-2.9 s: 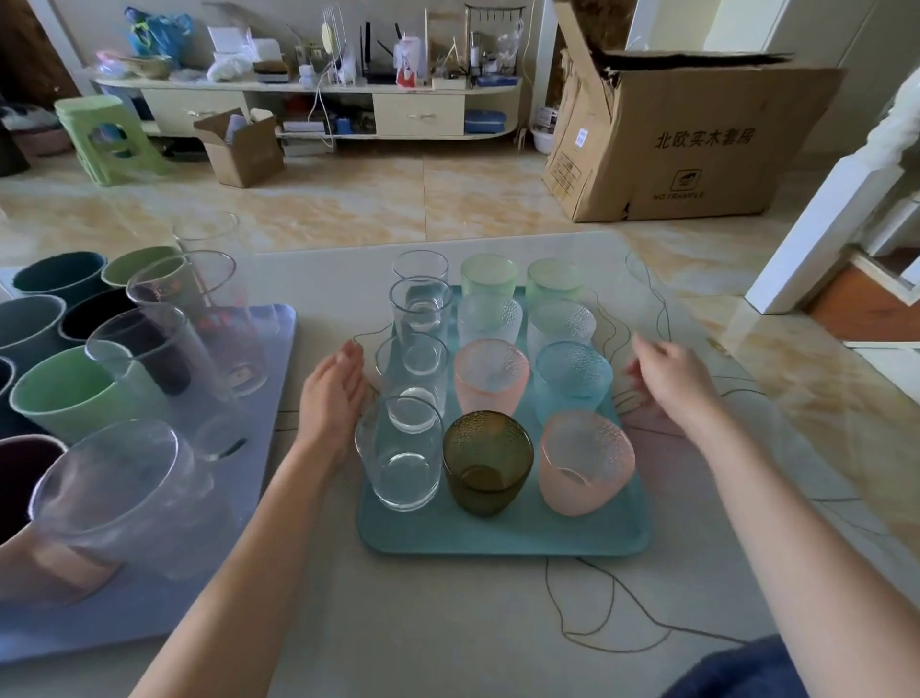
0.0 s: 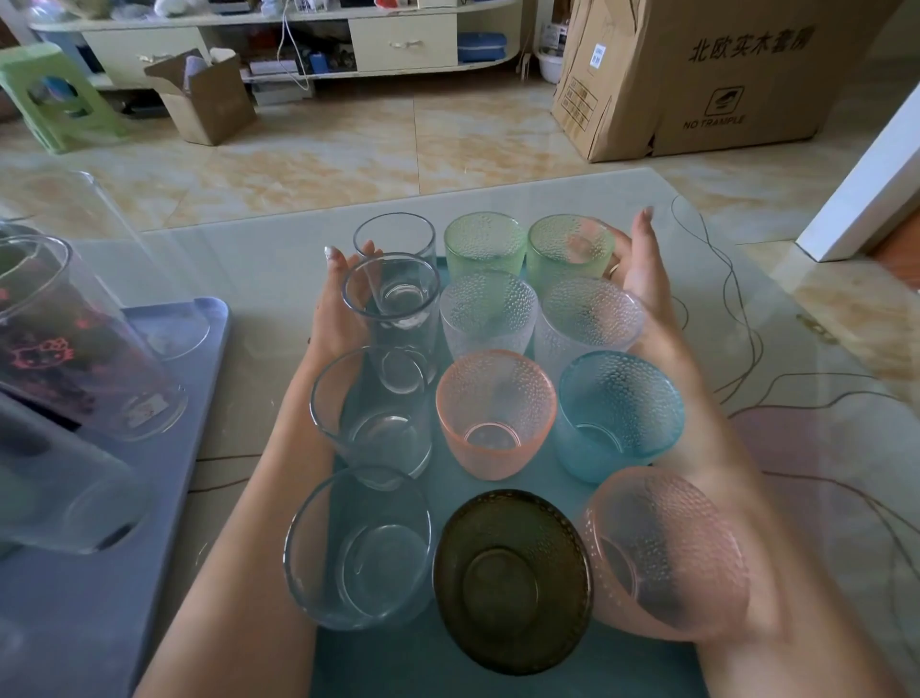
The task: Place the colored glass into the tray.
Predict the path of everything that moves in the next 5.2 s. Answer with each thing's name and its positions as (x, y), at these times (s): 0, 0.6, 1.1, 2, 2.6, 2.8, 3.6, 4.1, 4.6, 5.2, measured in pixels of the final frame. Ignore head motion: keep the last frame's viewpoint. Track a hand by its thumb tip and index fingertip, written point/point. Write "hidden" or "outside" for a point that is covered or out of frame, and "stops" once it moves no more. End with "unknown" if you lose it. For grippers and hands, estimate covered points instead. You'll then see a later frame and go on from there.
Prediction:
short clear glass: (365, 553) (365, 553) (365, 553) (361, 597) (350, 634) (346, 651) (370, 695) stops
dark olive textured glass: (512, 580) (512, 580) (512, 580) (509, 613) (507, 604) (507, 616) (568, 683) stops
left hand: (342, 253)/(382, 258) (302, 320)/(340, 313) (332, 686)/(341, 514) (406, 618)/(345, 544) (407, 624)/(347, 542) (410, 625)/(346, 545) (274, 272)/(320, 270) (299, 259)/(383, 268) (295, 295)/(370, 292) (341, 523)/(329, 442)
right hand: (637, 213)/(582, 224) (705, 265)/(625, 273) (712, 650)/(674, 470) outside/(505, 629) (500, 658)/(533, 635) (498, 660)/(528, 633) (684, 221)/(654, 233) (629, 210)/(568, 238) (700, 276)/(663, 285) (696, 516)/(715, 558)

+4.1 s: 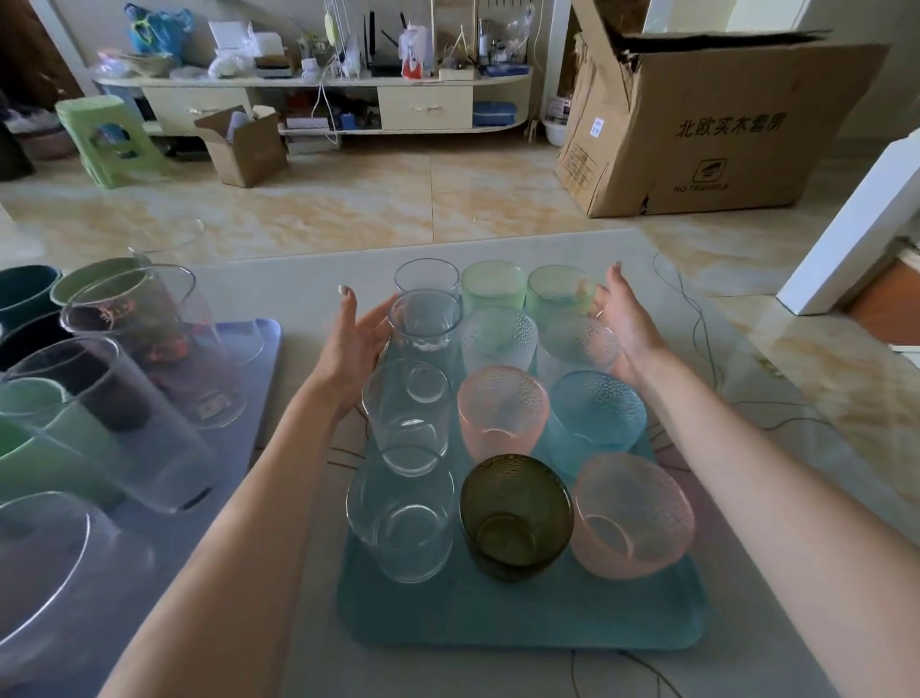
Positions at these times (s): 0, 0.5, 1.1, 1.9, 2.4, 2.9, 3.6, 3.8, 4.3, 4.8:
teal tray: (515, 461) (515, 461) (512, 463) (537, 445) (536, 445) (535, 445) (537, 447) (536, 445) (542, 424) (544, 414)
left hand: (348, 290)/(411, 300) (343, 317)/(400, 319) (370, 503)/(362, 438) (408, 434)/(400, 394) (390, 419)/(396, 384) (363, 458)/(385, 419) (376, 464)/(400, 431) (398, 514)/(386, 446) (407, 497)/(399, 425) (334, 484)/(336, 386)
right hand: (610, 264)/(563, 283) (665, 317)/(639, 323) (661, 510)/(675, 542) (689, 458)/(669, 462) (688, 461)/(672, 464) (684, 463)/(670, 468) (693, 465)/(678, 470) (712, 498)/(717, 496) (716, 492)/(694, 460) (837, 472)/(844, 461)

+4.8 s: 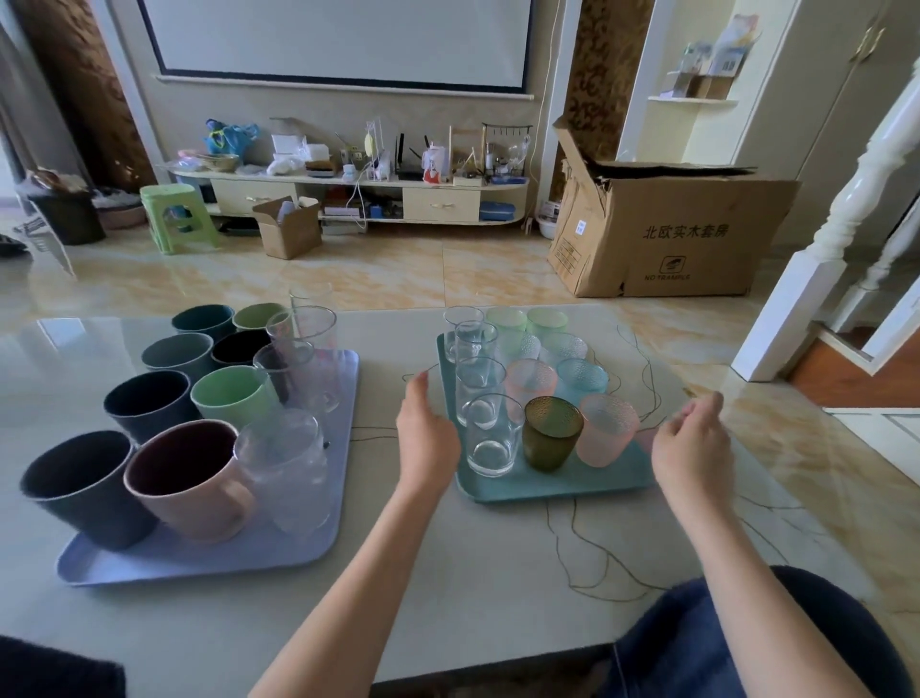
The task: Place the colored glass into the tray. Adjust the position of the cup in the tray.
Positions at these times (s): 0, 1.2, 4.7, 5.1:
lavender tray: (226, 453) (243, 474) (317, 463) (303, 462)
left hand: (422, 425)/(421, 374) (103, 486)/(93, 489) (204, 371)/(219, 376) (157, 427)/(164, 425)
right hand: (688, 418)/(692, 414) (340, 467)/(344, 464) (401, 348)/(397, 348) (394, 466)/(383, 423)

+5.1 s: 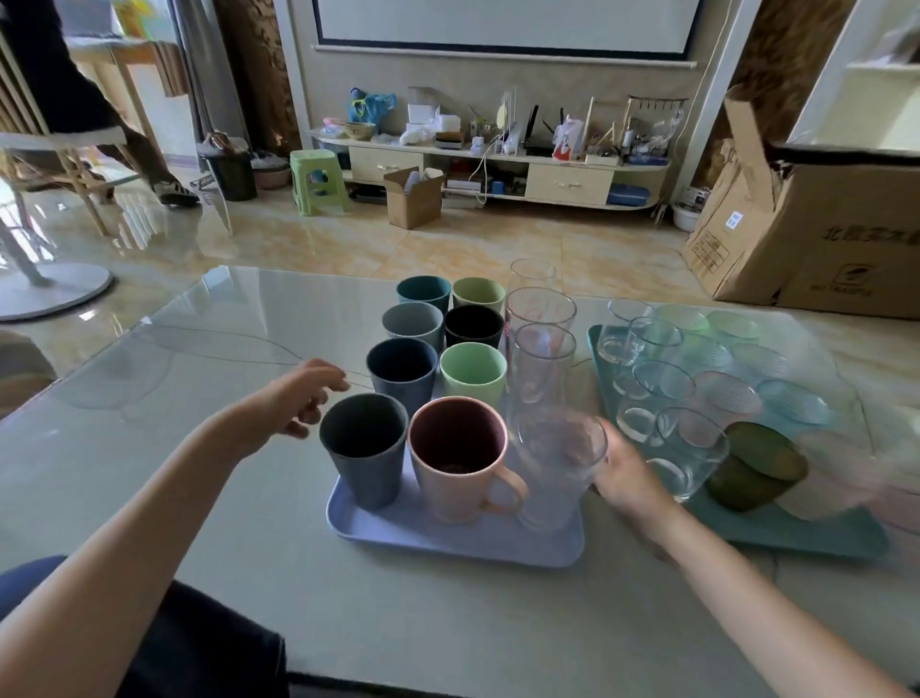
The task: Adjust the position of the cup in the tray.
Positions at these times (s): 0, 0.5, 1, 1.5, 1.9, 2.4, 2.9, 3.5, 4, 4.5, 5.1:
left hand: (341, 385)/(344, 383) (321, 441)/(343, 436) (320, 434)/(349, 430) (338, 318)/(337, 327) (413, 277)/(413, 293) (417, 297)/(402, 305) (397, 307)/(392, 292) (389, 319)/(394, 316) (383, 362)/(372, 363) (378, 366)/(374, 369) (364, 415)/(344, 435)
right hand: (565, 469)/(557, 421) (538, 510)/(549, 427) (535, 512)/(545, 426) (573, 349)/(570, 276) (452, 293)/(462, 287) (464, 312)/(470, 300) (466, 325)/(464, 322) (475, 330)/(478, 327) (465, 364)/(490, 359) (467, 374)/(474, 373) (537, 396)/(519, 366)

